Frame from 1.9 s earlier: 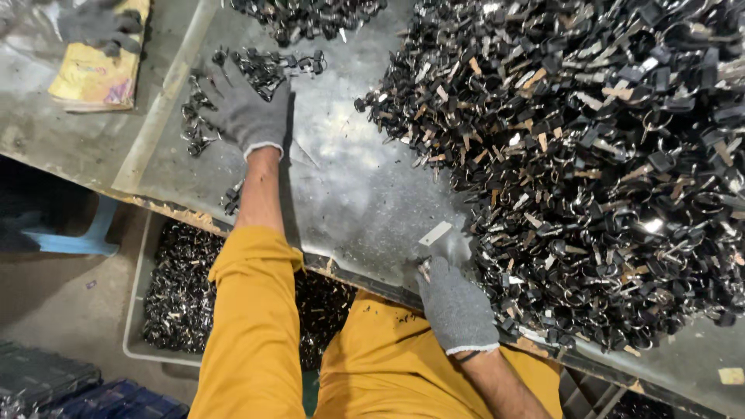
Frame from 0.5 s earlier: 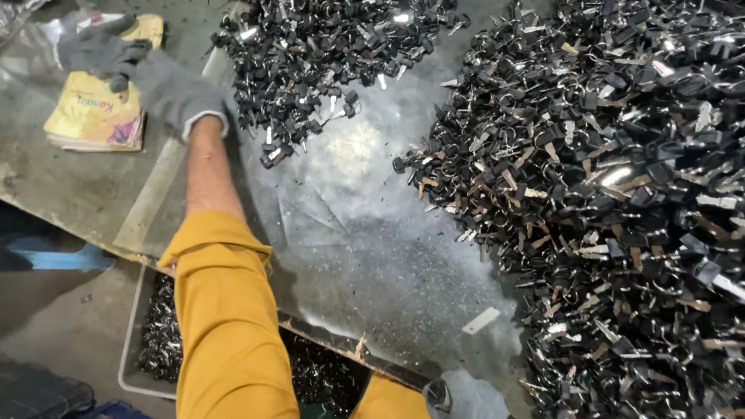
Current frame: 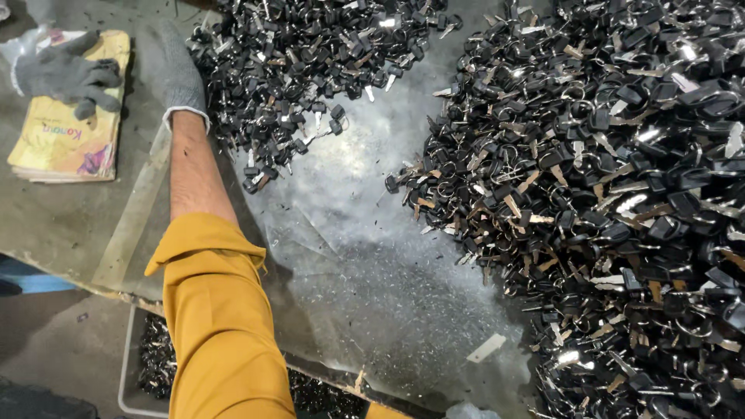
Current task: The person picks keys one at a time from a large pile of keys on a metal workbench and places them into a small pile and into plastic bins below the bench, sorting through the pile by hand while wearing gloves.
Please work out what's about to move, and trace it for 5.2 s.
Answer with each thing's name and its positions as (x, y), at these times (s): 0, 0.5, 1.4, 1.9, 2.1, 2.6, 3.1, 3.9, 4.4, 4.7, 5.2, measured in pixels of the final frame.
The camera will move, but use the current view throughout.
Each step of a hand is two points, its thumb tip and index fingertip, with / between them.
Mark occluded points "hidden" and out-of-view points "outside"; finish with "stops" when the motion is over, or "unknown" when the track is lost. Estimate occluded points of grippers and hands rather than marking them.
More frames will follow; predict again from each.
black-headed keys on a ring: hidden hidden hidden hidden (498, 381) (506, 409) (500, 413) (477, 384) (485, 373) (483, 339) (482, 363)
left hand: (177, 1)/(146, 2) (272, 106)/(179, 75) (455, 337)/(451, 328) (487, 368)/(491, 361) (472, 380)/(469, 349) (478, 381)/(490, 371) (473, 413)/(487, 404) (459, 382)/(462, 378) (475, 399)/(460, 349) (489, 362)/(493, 321) (455, 381)/(457, 370)
right hand: (428, 404)/(437, 391) (422, 404)/(429, 393) outside/(458, 410) (513, 417)/(529, 398) outside/(524, 396) outside/(496, 388) (499, 411)/(508, 386) (483, 398)/(492, 372) (487, 416)/(500, 394) (485, 414)/(502, 403) (481, 389)/(494, 373)

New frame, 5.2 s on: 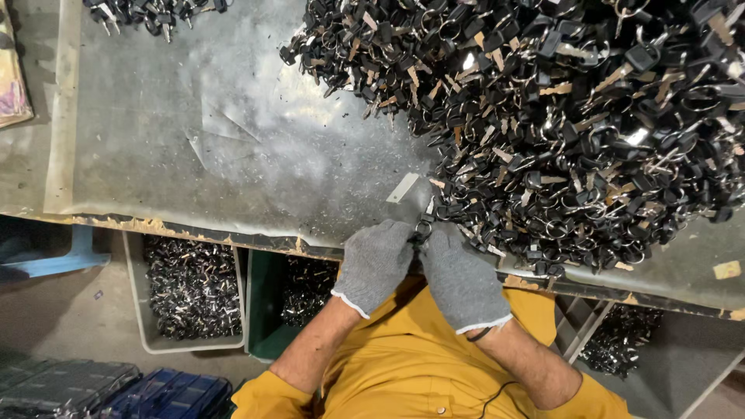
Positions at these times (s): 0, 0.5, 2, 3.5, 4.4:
black-headed keys on a ring: (424, 223) (424, 221) (417, 223) (148, 122) (148, 122)
left hand: (406, 247)/(406, 237) (412, 244)/(413, 235) (404, 243)/(415, 228) (394, 211)/(389, 211) (431, 229)/(423, 213)
right hand: (430, 248)/(439, 232) (438, 245)/(441, 232) (416, 256)/(431, 248) (428, 264)/(442, 257) (438, 280)/(445, 250)

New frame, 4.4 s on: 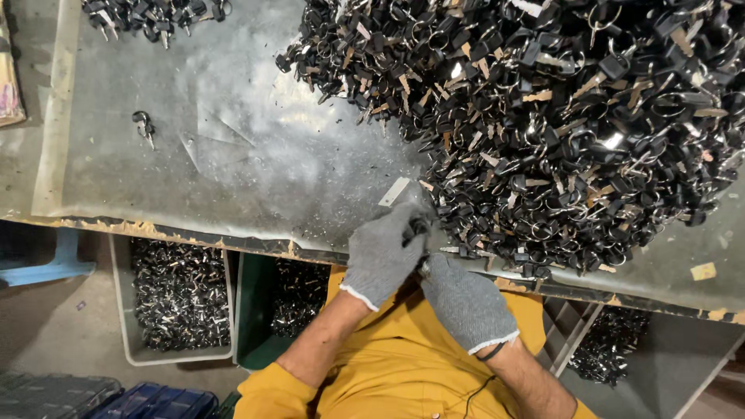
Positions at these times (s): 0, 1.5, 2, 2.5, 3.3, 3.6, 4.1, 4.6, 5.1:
black-headed keys on a ring: (416, 227) (410, 241) (401, 229) (404, 243) (408, 240) (406, 245) (407, 238) hidden hidden
left hand: (422, 234)/(414, 218) (391, 250)/(394, 238) (395, 248)/(396, 235) (390, 245)/(401, 226) (392, 254)/(399, 234) (393, 253)/(394, 236) (394, 252)/(396, 243) (402, 221)/(430, 199) (394, 245)/(396, 236)
right hand: (429, 285)/(436, 256) (416, 264)/(439, 246) (415, 256)/(430, 253) (411, 260)/(423, 254) (422, 268)/(426, 265) (416, 272)/(427, 236) (420, 257)/(429, 251) (406, 277)/(417, 263) (418, 251)/(432, 247)

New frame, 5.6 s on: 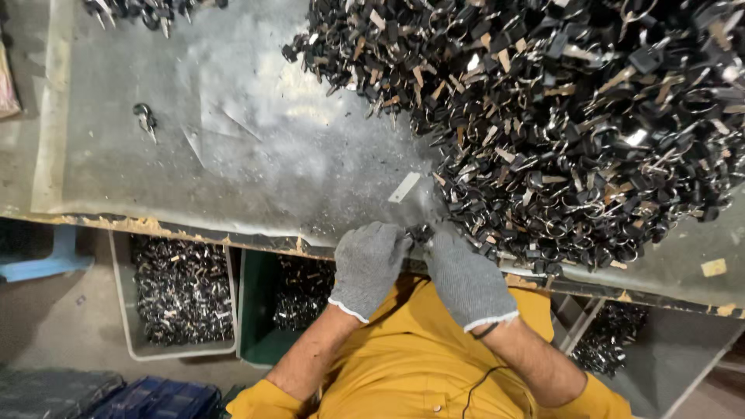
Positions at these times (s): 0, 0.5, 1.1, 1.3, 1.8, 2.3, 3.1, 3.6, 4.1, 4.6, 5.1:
black-headed keys on a ring: (418, 234) (418, 232) (115, 44) stops
black-headed keys on a ring: hidden hidden hidden (435, 215) (418, 223) (416, 230) (409, 182) (414, 222) (417, 211) (408, 217) (412, 208)
left hand: (405, 242)/(397, 240) (405, 246)/(396, 249) (452, 202)/(449, 194) (422, 224)/(423, 222) (399, 233)/(401, 231) (399, 236)/(393, 236) (429, 207)/(421, 193) (405, 235)/(403, 225) (406, 228)/(403, 202) (406, 229)/(401, 213) (401, 229)/(404, 222)
right hand: (425, 257)/(434, 231) (431, 241)/(444, 234) (431, 262)/(441, 251) (431, 253)/(446, 237) (428, 240)/(437, 240) (430, 256)/(439, 247) (430, 263)/(439, 219) (417, 247)/(427, 209) (426, 244)/(436, 232) (423, 244)/(438, 239) (425, 231)/(431, 220)

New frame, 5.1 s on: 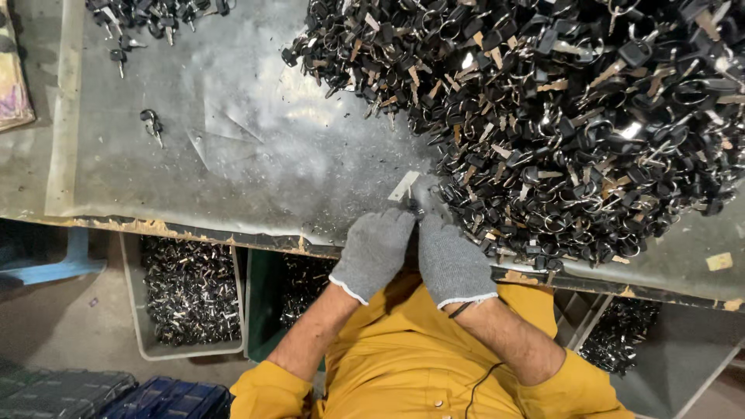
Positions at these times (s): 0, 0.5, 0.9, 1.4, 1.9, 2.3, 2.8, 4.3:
black-headed keys on a ring: (413, 207) (421, 210) (420, 207) (413, 212) (421, 211) (416, 215) (131, 76) (131, 76)
left hand: (403, 228)/(406, 221) (397, 229)/(412, 216) (399, 233)/(402, 223) (394, 234)/(406, 215) (401, 235)/(407, 226) (402, 225)/(405, 220) (428, 193)/(431, 185) (398, 227)/(402, 216)
right hand: (427, 230)/(433, 219) (431, 241)/(434, 222) (425, 238)/(438, 234) (418, 247)/(426, 239) (434, 230)/(442, 214) (427, 233)/(437, 189) (426, 252)/(433, 220) (424, 229)/(436, 227)

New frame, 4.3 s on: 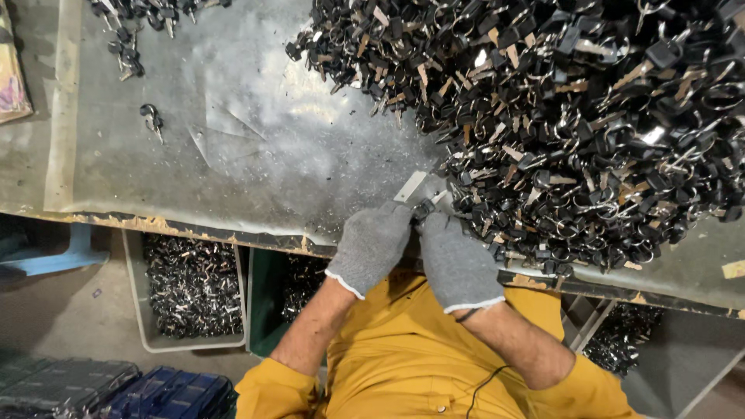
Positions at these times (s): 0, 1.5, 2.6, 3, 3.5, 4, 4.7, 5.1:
black-headed keys on a ring: (426, 206) (411, 212) (417, 221) (418, 220) hidden hidden hidden hidden
left hand: (403, 226)/(407, 215) (400, 227)/(414, 211) (410, 242)/(405, 245) (410, 240)/(405, 241) (423, 219)/(421, 208) (404, 227)/(404, 225) (407, 238)/(402, 239) (409, 236)/(400, 233)
right hand: (429, 228)/(442, 227) (420, 231)/(427, 227) (432, 241)/(447, 235) (427, 241)/(440, 222) (423, 251)/(432, 241) (428, 234)/(441, 232) (434, 240)/(443, 233) (428, 245)/(447, 217)

